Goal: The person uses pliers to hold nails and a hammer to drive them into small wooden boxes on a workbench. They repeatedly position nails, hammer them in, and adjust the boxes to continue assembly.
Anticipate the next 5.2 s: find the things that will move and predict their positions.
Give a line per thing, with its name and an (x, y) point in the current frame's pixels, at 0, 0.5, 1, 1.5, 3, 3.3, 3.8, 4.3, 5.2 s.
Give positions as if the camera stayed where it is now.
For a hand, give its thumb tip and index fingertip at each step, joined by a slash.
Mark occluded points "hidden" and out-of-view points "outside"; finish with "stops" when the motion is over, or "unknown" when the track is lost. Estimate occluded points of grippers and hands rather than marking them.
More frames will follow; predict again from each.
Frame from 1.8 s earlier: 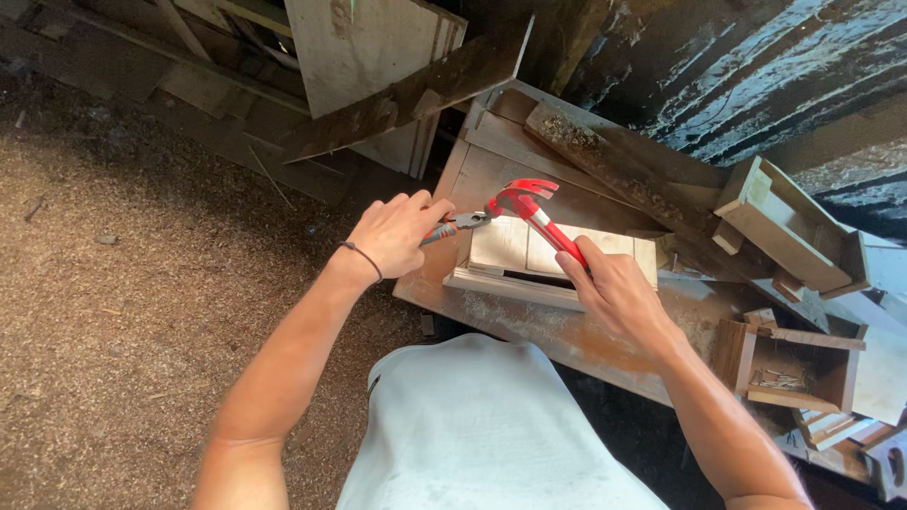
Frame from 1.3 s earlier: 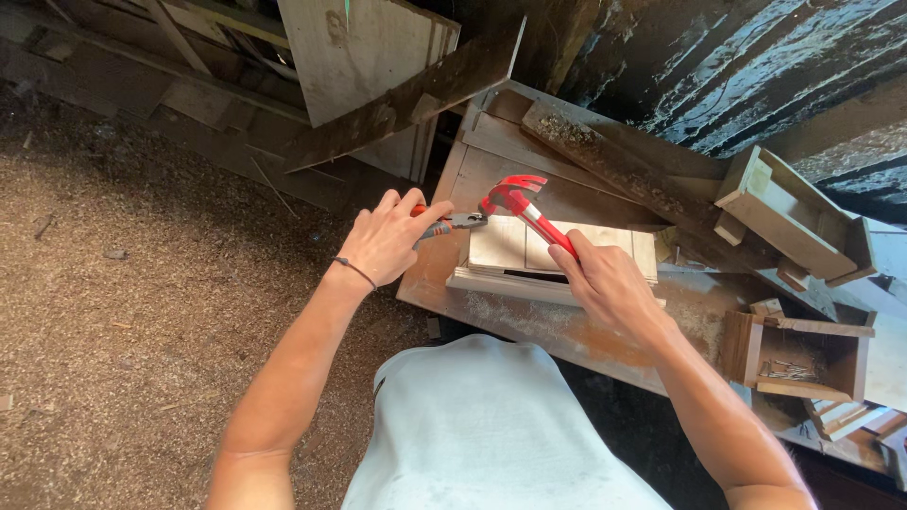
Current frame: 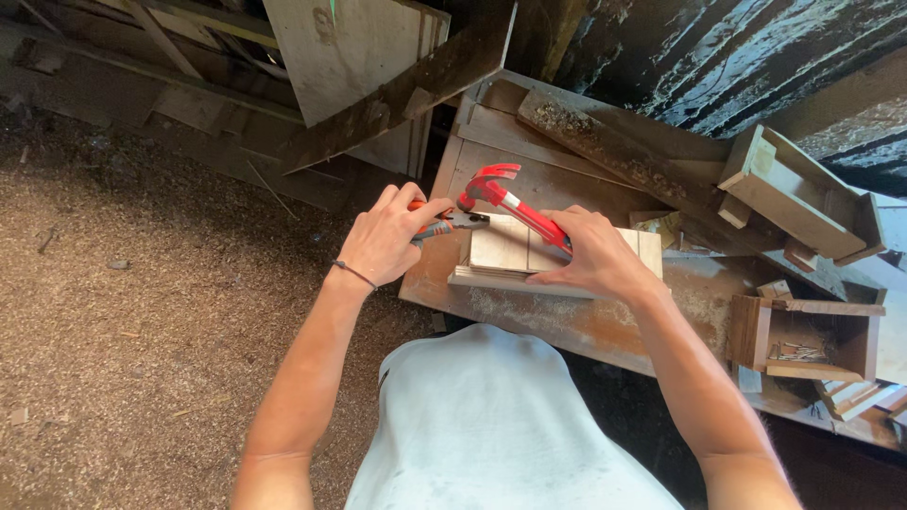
red claw hammer: (514, 205) (515, 205) (517, 206) (554, 199) (544, 210) (549, 200) (586, 175) (571, 198) (579, 170)
pliers with grey and orange handles: (446, 221) (448, 221) (447, 221) (445, 223) (443, 227) (443, 227) (443, 228) (445, 225) (455, 200)
pale grooved plywood panel: (564, 249) (565, 250) (568, 250) (562, 253) (562, 253) (562, 253) (562, 253) (564, 249) (590, 227)
left hand: (411, 235)/(450, 203) (407, 241)/(448, 205) (410, 238)/(446, 208) (426, 224)/(429, 211) (428, 223)/(430, 214) (430, 224)/(433, 213) (423, 231)/(434, 213) (413, 237)/(435, 213) (439, 207)/(465, 195)
right hand: (530, 282)/(530, 214) (529, 281)/(537, 212) (532, 280)/(535, 210) (572, 240)/(592, 242) (564, 249)/(579, 255) (577, 242)/(585, 251) (577, 240)/(608, 234) (569, 286)/(575, 224) (612, 248)/(588, 203)

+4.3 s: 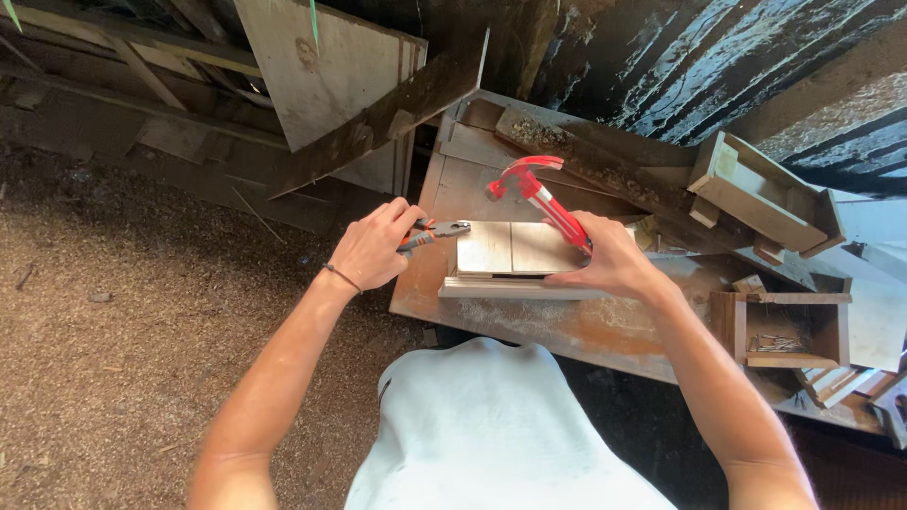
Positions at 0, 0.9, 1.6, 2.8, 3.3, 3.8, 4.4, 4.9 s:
red claw hammer: (547, 200) (551, 172) (544, 187) (522, 234) (525, 212) (524, 238) (533, 246) (534, 239)
pliers with grey and orange handles: (429, 232) (437, 206) (425, 233) stops
pale grooved plywood panel: (544, 248) (566, 224) (544, 248) stops
left hand: (399, 246)/(419, 221) (422, 214)/(446, 201) (405, 246)/(411, 226) (442, 249)/(420, 234) (471, 266)/(413, 255) (471, 263)/(417, 254) (469, 264)/(410, 252) (467, 263)/(408, 252)
right hand: (551, 283)/(553, 224) (587, 243)/(563, 203) (553, 281)/(550, 220) (540, 264)/(552, 285) (545, 247)/(558, 269) (536, 260)/(533, 286) (533, 270)/(531, 294) (530, 264)/(521, 282)

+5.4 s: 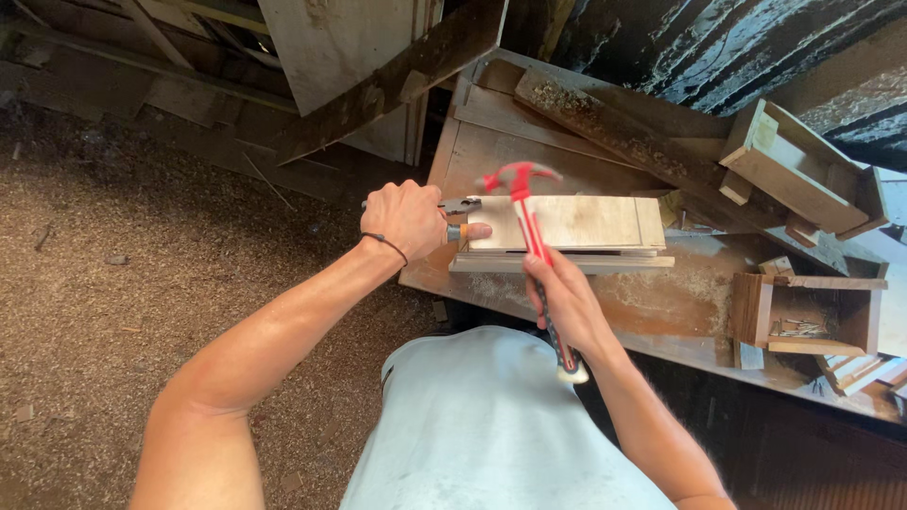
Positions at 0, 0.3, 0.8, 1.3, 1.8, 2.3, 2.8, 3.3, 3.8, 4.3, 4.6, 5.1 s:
red claw hammer: (530, 227) (523, 228) (594, 198) (575, 176) (638, 183) (633, 185) (628, 183) (551, 193) (554, 172) (562, 170) (551, 175) (516, 176)
pliers with grey and orange handles: (448, 208) (449, 208) (451, 208) (449, 206) (449, 205) (451, 206) (451, 207) (452, 204) (452, 204) (479, 238) (567, 274) (571, 270)
pale grooved plywood panel: (564, 224) (565, 223) (567, 224) (561, 222) (568, 227) (569, 226) (567, 226) (569, 222) (566, 222) (558, 225) (542, 227) (543, 228)
left hand: (487, 239)/(424, 228) (488, 238)/(425, 227) (489, 241)/(427, 229) (487, 234)/(428, 216) (479, 226)/(427, 219) (486, 227)/(430, 220) (493, 238)/(430, 229) (488, 233)/(426, 221) (490, 233)/(432, 215) (476, 233)/(465, 231) (556, 275)/(554, 261) (549, 266)/(553, 231)
right hand: (532, 256)/(524, 275) (529, 258)/(521, 275) (586, 240)/(581, 257) (596, 265)/(590, 188) (648, 269)/(655, 214) (643, 266)/(648, 206) (645, 261)/(653, 213) (576, 233)/(591, 232) (578, 233)/(598, 211) (579, 239)/(590, 215) (575, 225)/(583, 215) (549, 206)/(571, 200)

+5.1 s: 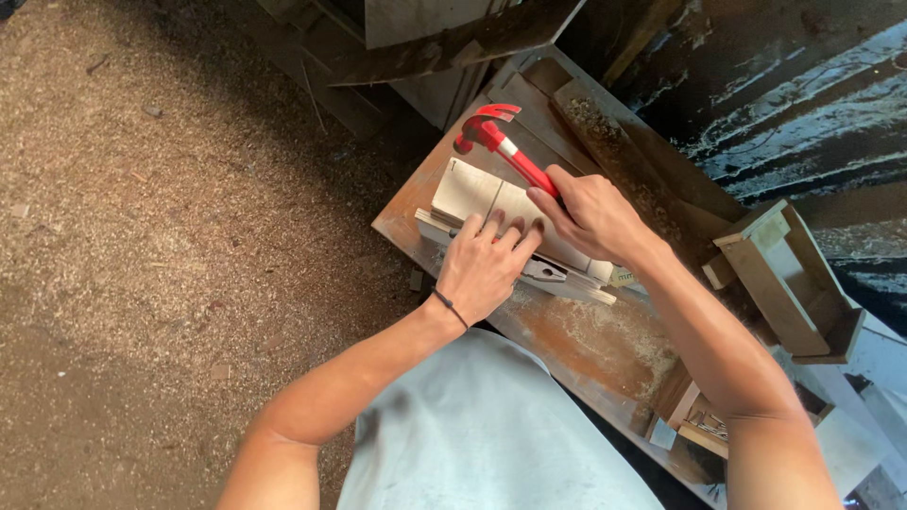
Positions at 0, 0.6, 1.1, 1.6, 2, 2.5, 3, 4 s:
red claw hammer: (513, 153) (508, 160) (533, 120) (524, 140) (553, 99) (518, 159) (534, 129) (538, 123)
pliers with grey and orange handles: (530, 268) (513, 264) stops
left hand: (511, 256)/(529, 224) (500, 275)/(526, 234) stops
right hand: (531, 194)/(556, 199) (533, 198)/(558, 197) (545, 170)/(555, 170) (544, 181)/(550, 176) (566, 149)/(569, 157) (545, 193)/(557, 195) (552, 171)/(554, 161) (555, 173)/(563, 175)

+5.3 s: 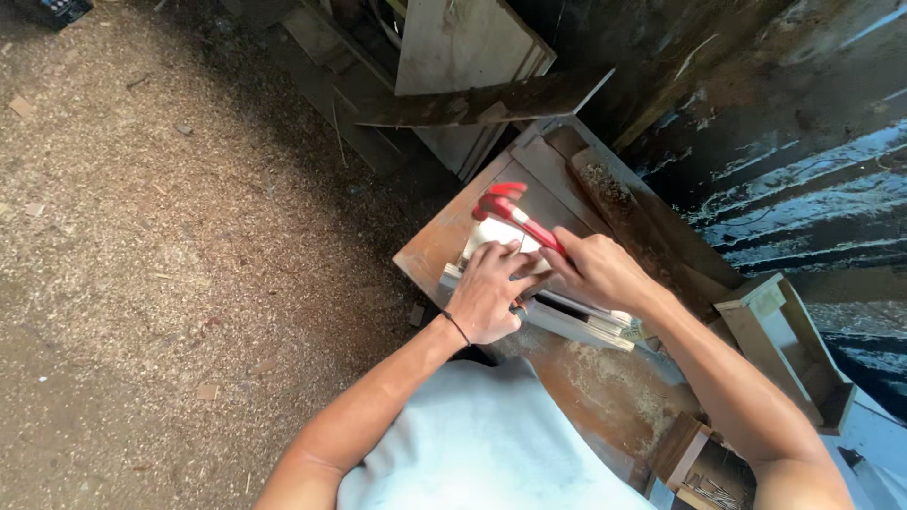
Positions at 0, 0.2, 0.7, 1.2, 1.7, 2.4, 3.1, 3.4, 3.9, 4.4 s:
red claw hammer: (523, 221) (584, 173) (580, 182) (533, 217) (596, 183) (548, 226) (633, 261) (699, 299) (662, 307) (781, 437)
pliers with grey and orange handles: (523, 296) (524, 297) (526, 298) (521, 301) (526, 302) (430, 233) (458, 215) (542, 223) (624, 287) (733, 391)
pale grooved plywood panel: (548, 269) (550, 266) (552, 270) (545, 271) (547, 262) (555, 278) (562, 286) (568, 284) (572, 296) (555, 285)
small partly assembled wooden box: (540, 309) (540, 309) (540, 309) (540, 309) (540, 309) (537, 310) (537, 316) (542, 312) (520, 316) (493, 296)
left hand: (521, 302)/(556, 270) (524, 304)/(557, 271) (523, 307)/(555, 273) (524, 307)/(554, 274) (523, 304)/(549, 270) (474, 247)/(452, 243) (486, 272)/(498, 211) (547, 291)/(571, 220) (605, 338)/(613, 285) (747, 425)/(719, 396)
right hand: (547, 252)/(564, 250) (585, 214)/(586, 213) (583, 226)/(584, 226) (553, 256)/(563, 252) (570, 241)/(594, 231) (531, 303)/(549, 254) (595, 325)/(631, 271) (630, 349)/(682, 300) (609, 345)/(648, 327) (709, 443)/(740, 437)

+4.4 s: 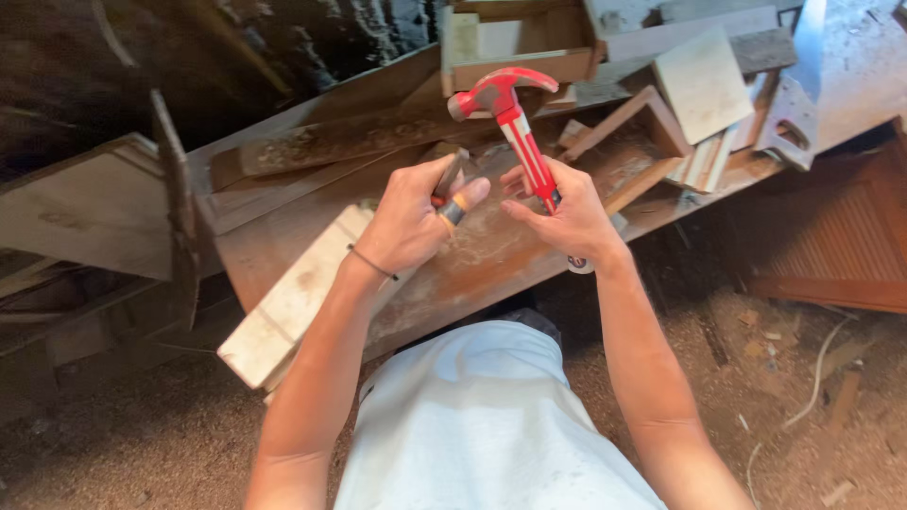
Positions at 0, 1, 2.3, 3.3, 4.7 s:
red claw hammer: (522, 139) (680, 147) (571, 152) (553, 161) (455, 179)
pliers with grey and orange handles: (445, 184) (633, 186) (550, 201) (554, 211) (426, 261)
small metal nail: hidden hidden (520, 164) (528, 176) (375, 230)
left hand: (478, 189)/(451, 196) (510, 203)/(514, 189) (518, 175)/(514, 169) (531, 186)/(526, 175) (449, 261)/(414, 240)
right hand: (505, 211)/(511, 177) (641, 192)/(663, 182) (557, 209)/(575, 192) (553, 233)/(568, 199) (478, 246)/(461, 207)

